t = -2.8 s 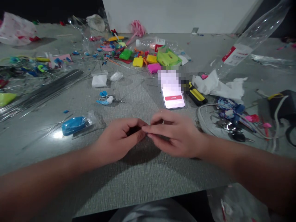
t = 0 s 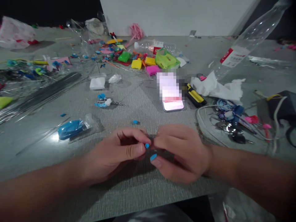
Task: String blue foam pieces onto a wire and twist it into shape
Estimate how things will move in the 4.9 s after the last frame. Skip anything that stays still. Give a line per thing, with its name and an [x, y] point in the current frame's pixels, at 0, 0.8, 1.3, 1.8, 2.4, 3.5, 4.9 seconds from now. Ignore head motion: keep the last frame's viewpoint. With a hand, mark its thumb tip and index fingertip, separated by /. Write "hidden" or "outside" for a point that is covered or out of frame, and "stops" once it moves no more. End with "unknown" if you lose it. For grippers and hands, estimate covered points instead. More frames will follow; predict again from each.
blue foam rosebud on wire: [147, 146] [150, 151] [150, 151] [151, 154] [153, 155] [152, 154] [144, 135]
left hand: [147, 149]/[146, 146] [149, 157]/[147, 153] [150, 160]/[152, 151] [150, 159]/[153, 154] [150, 161]/[156, 157] [150, 159]/[159, 158] [134, 125]/[137, 121]
right hand: [154, 163]/[161, 162] [154, 157]/[160, 161] [154, 156]/[172, 165] [154, 163]/[176, 166] [153, 163]/[172, 167] [153, 162]/[173, 166] [151, 129]/[163, 136]

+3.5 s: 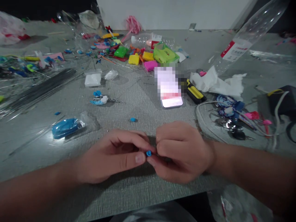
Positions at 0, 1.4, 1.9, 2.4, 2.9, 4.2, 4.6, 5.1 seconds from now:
blue foam rosebud on wire: [148, 153] [142, 132] stops
small blue foam lump: [133, 120] [134, 120] [141, 123] [142, 124] [143, 127] [135, 120] stops
left hand: [146, 158]/[156, 157] [131, 122]/[135, 119] [137, 128]/[141, 123] [136, 129]/[141, 125] [139, 130]/[142, 127] [132, 123]/[137, 118] stops
right hand: [150, 161]/[171, 164] [149, 127]/[161, 133] [146, 127]/[144, 127] [147, 130]/[145, 130] [147, 131]/[145, 131] [153, 115]/[159, 126] [153, 115]/[154, 116] [154, 113]/[150, 116]

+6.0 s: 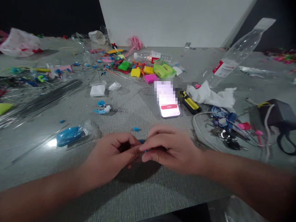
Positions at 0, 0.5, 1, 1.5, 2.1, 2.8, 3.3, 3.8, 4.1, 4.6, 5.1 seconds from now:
blue foam rosebud on wire: [142, 141] [142, 141] [142, 141] [142, 141] [143, 141] [144, 140] [145, 156] [147, 158] [147, 159] [147, 160] [148, 162]
blue foam petal: [146, 151] [145, 151] [144, 152] [146, 157] [146, 143] [148, 153] [150, 161] hidden hidden hidden hidden
left hand: [143, 150]/[139, 159] [142, 149]/[138, 157] [144, 148]/[137, 159] [140, 147]/[134, 159] [136, 141]/[134, 145] [140, 142]/[143, 141] [143, 158]/[145, 155] [144, 162]/[146, 159] [145, 162]/[147, 160] [145, 164]/[147, 162] [146, 166]/[150, 164]
right hand: [143, 161]/[142, 154] [148, 155]/[138, 152] [147, 156]/[152, 152] [147, 166]/[150, 150] [146, 145]/[144, 145] [159, 135]/[162, 146] [151, 169]/[167, 172] [150, 169]/[166, 171] [150, 169]/[167, 172] [151, 169]/[168, 173] [149, 181]/[166, 175]

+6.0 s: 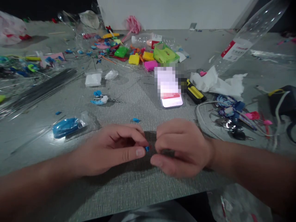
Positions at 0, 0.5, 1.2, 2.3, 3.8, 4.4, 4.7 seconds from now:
blue foam rosebud on wire: [147, 149] [142, 137] stops
small blue foam lump: [136, 120] [136, 120] [143, 120] [139, 122] stops
left hand: [146, 150]/[149, 154] [139, 133]/[143, 130] [141, 125]/[141, 122] [138, 124]/[138, 123] [137, 125]/[140, 123] stops
right hand: [151, 165]/[169, 160] [152, 120]/[170, 130] [147, 124]/[144, 123] [153, 117]/[157, 127] [145, 129]/[145, 129] [146, 125]/[146, 126] [148, 120]/[146, 122]

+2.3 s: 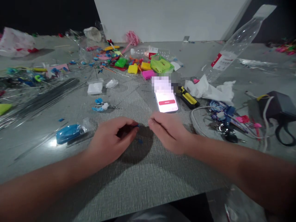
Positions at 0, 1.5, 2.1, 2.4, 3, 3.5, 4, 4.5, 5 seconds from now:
blue foam petal: hidden hidden [145, 129] [144, 130] [142, 135] [140, 139] [139, 141] [141, 148] [148, 130]
left hand: [136, 129]/[137, 128] [135, 130]/[139, 128] [137, 129]/[139, 128] [137, 129]/[139, 127] [137, 130]/[137, 128] [142, 136]/[141, 142] [139, 139]/[139, 145] [140, 146]/[142, 150] [136, 139]/[137, 141]
right hand: [150, 123]/[154, 132] [143, 134]/[143, 134] [144, 130]/[144, 131] [145, 126]/[143, 127] [144, 128]/[146, 128] [145, 140]/[135, 138] [143, 143]/[136, 140] [142, 155]/[138, 134] [149, 133]/[147, 130]

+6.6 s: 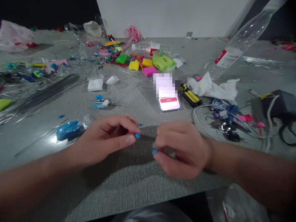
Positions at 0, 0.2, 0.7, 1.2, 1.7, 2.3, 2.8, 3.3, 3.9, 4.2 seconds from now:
blue foam rosebud on wire: [138, 136] [141, 147] [146, 151] [146, 154] [146, 152] [146, 152] [147, 156] [146, 159] [146, 147] [144, 143]
blue foam petal: [154, 151] [151, 164] [147, 160] [149, 158] hidden hidden hidden hidden hidden hidden
left hand: [137, 138]/[139, 135] [139, 147]/[140, 148] [143, 152]/[147, 154] [143, 156]/[147, 157] [144, 156]/[146, 156] [145, 157]/[149, 155] [143, 160]/[151, 156] [143, 159]/[151, 158] [140, 152]/[148, 147] [138, 145]/[148, 141]
right hand: [156, 157]/[166, 157] [152, 171]/[163, 168] [149, 165]/[158, 162] [150, 164]/[158, 163] [150, 161]/[158, 163] [148, 167]/[162, 163] [149, 165]/[162, 164] [148, 167]/[163, 166] [156, 127]/[165, 136] [152, 121]/[165, 130]

